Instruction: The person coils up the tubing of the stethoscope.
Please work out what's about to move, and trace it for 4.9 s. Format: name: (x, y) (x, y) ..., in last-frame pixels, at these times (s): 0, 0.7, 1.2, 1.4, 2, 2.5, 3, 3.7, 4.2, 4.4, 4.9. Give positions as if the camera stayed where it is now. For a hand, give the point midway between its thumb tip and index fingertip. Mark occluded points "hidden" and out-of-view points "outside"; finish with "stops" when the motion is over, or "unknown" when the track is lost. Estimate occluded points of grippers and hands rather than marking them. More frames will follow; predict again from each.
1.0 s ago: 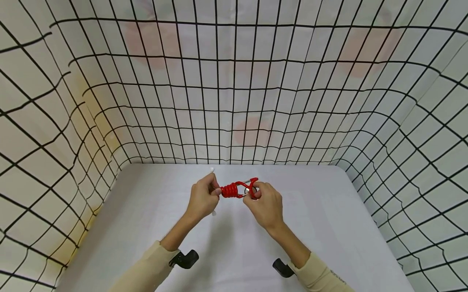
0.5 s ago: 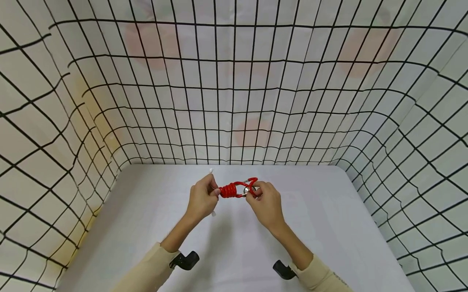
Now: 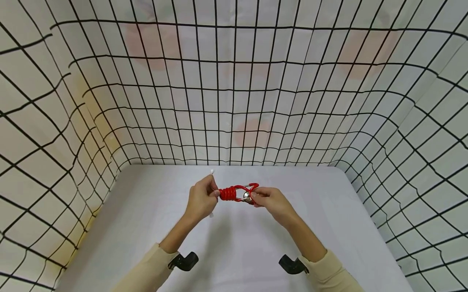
right hand: (253, 195) (252, 203) (254, 202) (253, 201) (250, 197) (249, 196) (254, 192) (258, 187) (259, 191) (259, 191) (259, 195)

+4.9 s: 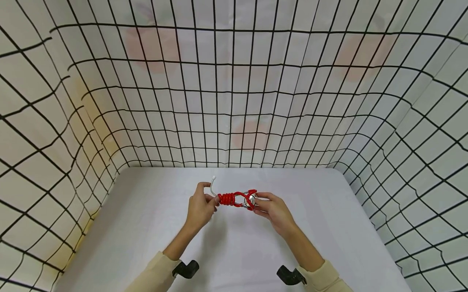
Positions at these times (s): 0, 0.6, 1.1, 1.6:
left hand: (219, 189) (219, 194) (220, 199) unknown

